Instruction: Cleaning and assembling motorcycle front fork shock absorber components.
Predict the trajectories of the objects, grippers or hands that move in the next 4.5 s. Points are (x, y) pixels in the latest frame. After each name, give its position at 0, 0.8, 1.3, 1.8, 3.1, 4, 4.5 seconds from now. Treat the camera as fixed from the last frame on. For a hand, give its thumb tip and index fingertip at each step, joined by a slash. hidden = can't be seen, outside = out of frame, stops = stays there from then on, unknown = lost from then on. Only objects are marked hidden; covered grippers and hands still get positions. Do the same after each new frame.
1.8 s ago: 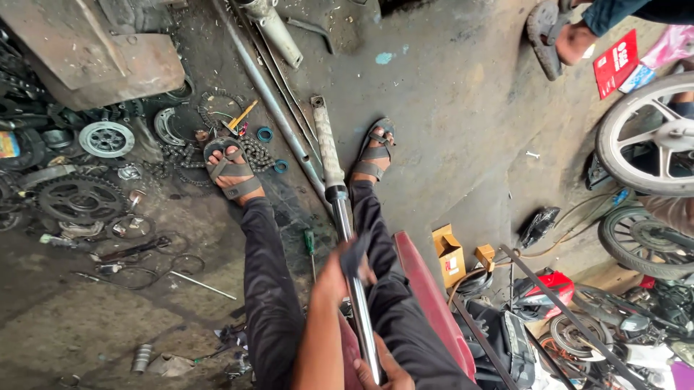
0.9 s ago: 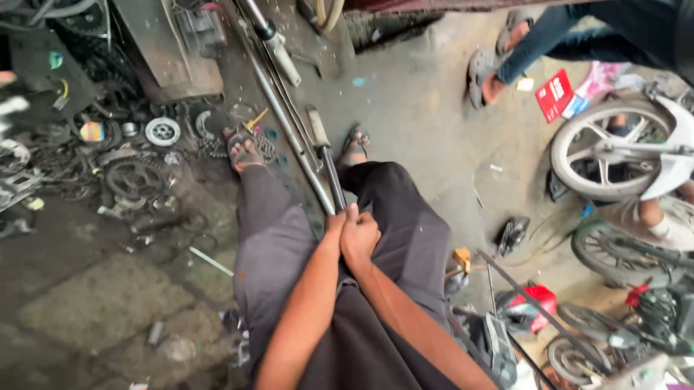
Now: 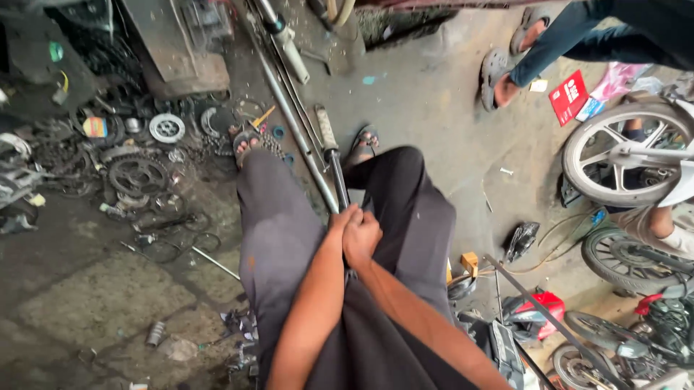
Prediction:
chrome and grey fork leg: (336, 171) (330, 167) (333, 156) (334, 163) (336, 169) (333, 182) (338, 219)
dark rag: hidden hidden hidden hidden (337, 221) (349, 194) (327, 166)
left hand: (355, 203)/(352, 216) (355, 225)/(348, 238) (358, 196)/(356, 208) (362, 211)/(356, 223) (343, 208)/(354, 227) (357, 266)/(358, 265) (355, 273)/(334, 261)
right hand: (359, 207)/(355, 218) (355, 220)/(354, 232) (358, 198)/(355, 210) (363, 215)/(360, 225) (366, 232)/(360, 238) (361, 193)/(348, 201) (325, 175)/(330, 169)

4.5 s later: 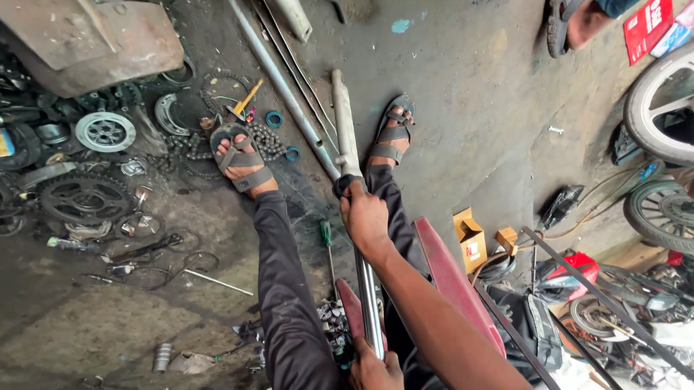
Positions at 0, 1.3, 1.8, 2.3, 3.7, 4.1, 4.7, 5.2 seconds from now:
chrome and grey fork leg: (361, 260) hidden hidden (364, 190) (364, 188) (373, 227) (360, 193) (360, 206)
dark rag: (346, 185) (349, 178) (363, 148) (360, 208) (363, 193) (373, 196) (383, 216) (388, 273)
right hand: (342, 199)/(350, 190) (358, 172)/(348, 171) (349, 168)/(358, 161) (373, 197)/(359, 193) (406, 358)/(408, 335) (390, 353)/(399, 332) (383, 364)/(397, 341) (380, 368)/(396, 345)

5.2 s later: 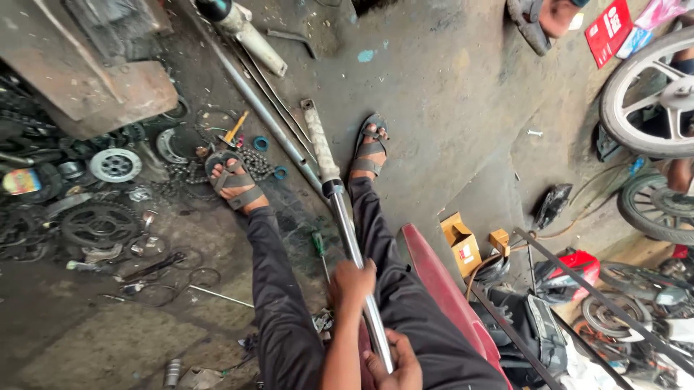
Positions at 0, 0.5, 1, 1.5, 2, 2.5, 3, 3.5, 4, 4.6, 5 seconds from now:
chrome and grey fork leg: (340, 211) (339, 224) (341, 218) (334, 238) (340, 207) (336, 217) (334, 215) (333, 210) (327, 208) (329, 199) (350, 225)
left hand: (372, 257)/(356, 270) (323, 282)/(318, 282) (371, 240)/(371, 241) (349, 341)/(364, 339) (369, 264)/(367, 277) (370, 255)/(362, 268) (368, 247)/(357, 258) (364, 247)/(357, 258) (360, 244)/(352, 258) (364, 244)/(354, 256) (378, 252)/(367, 266)
right hand: (367, 356)/(382, 334) (373, 348)/(376, 339) (380, 350)/(386, 342) (376, 356)/(371, 363) (380, 303)/(373, 300) (379, 300)/(368, 301) (372, 295)/(364, 289) (368, 293)/(360, 288) (364, 293)/(354, 294) (373, 309)/(367, 294) (392, 312)/(385, 302)

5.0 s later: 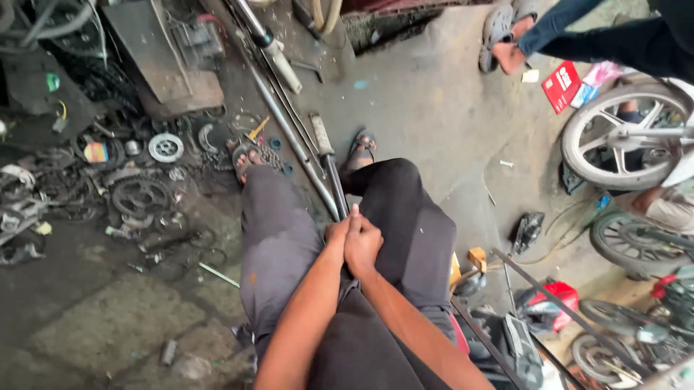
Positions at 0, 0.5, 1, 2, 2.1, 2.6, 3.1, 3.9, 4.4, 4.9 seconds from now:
chrome and grey fork leg: (332, 174) (282, 155) (289, 150) (316, 184) (318, 183) (324, 190) (313, 171) hidden hidden (320, 171)
dark rag: hidden (284, 222) (311, 217) (332, 208) (333, 215) (319, 221) (313, 209) (311, 152) (306, 148) (314, 157)
left hand: (356, 209)/(348, 227) (260, 217)/(284, 205) (279, 224)/(308, 205) (329, 265)/(305, 244) (328, 267)/(303, 244) (338, 283)/(318, 256) (317, 257)/(326, 252) unknown
right hand: (356, 212)/(353, 214) (254, 274)/(261, 241) (301, 243)/(300, 216) (337, 215)/(343, 206) (334, 220)/(340, 209) (318, 224)/(324, 217) (299, 210)/(319, 209) (298, 153)/(319, 158) (297, 151)/(328, 143) (311, 151)/(309, 159)

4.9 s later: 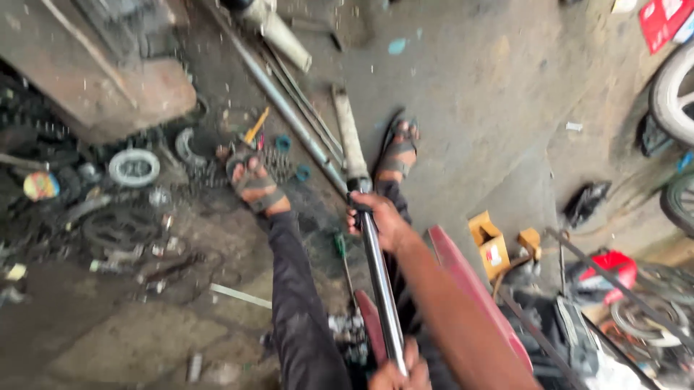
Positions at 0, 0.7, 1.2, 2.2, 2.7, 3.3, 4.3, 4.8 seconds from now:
chrome and grey fork leg: (368, 225) (407, 291) (402, 262) (445, 294) (344, 262) (345, 203) (389, 213) (398, 222)
dark rag: (359, 206) outside hidden hidden outside outside (417, 372) hidden
left hand: (396, 371)/(398, 348) (432, 374)/(434, 362) (401, 292)/(410, 299) (408, 291)/(426, 294) outside/(287, 349) (280, 369)/(316, 313) (412, 378)/(401, 340) (411, 372)/(418, 363)
right hand: (355, 200)/(352, 206) outside (432, 384)/(436, 373) outside/(467, 385) outside (413, 380)/(405, 373) (415, 366)/(409, 348) outside/(447, 379)

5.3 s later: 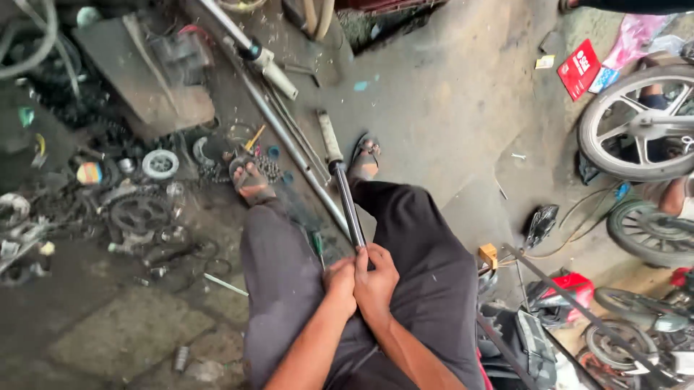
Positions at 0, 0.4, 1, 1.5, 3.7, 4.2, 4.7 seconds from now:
chrome and grey fork leg: (343, 187) (342, 201) (338, 189) (329, 196) hidden hidden (333, 193)
dark rag: hidden hidden hidden (358, 270) (331, 205) (363, 285) (373, 293)
left hand: (358, 264)/(361, 263) (356, 269)/(361, 272) (352, 266)/(357, 269) (348, 273)/(356, 278) unknown
right hand: (365, 256)/(365, 253) (361, 266)/(360, 261) (355, 264)/(356, 258) (352, 267)/(364, 252) (318, 198)/(323, 203) (359, 272)/(361, 271) (354, 285)/(371, 284)

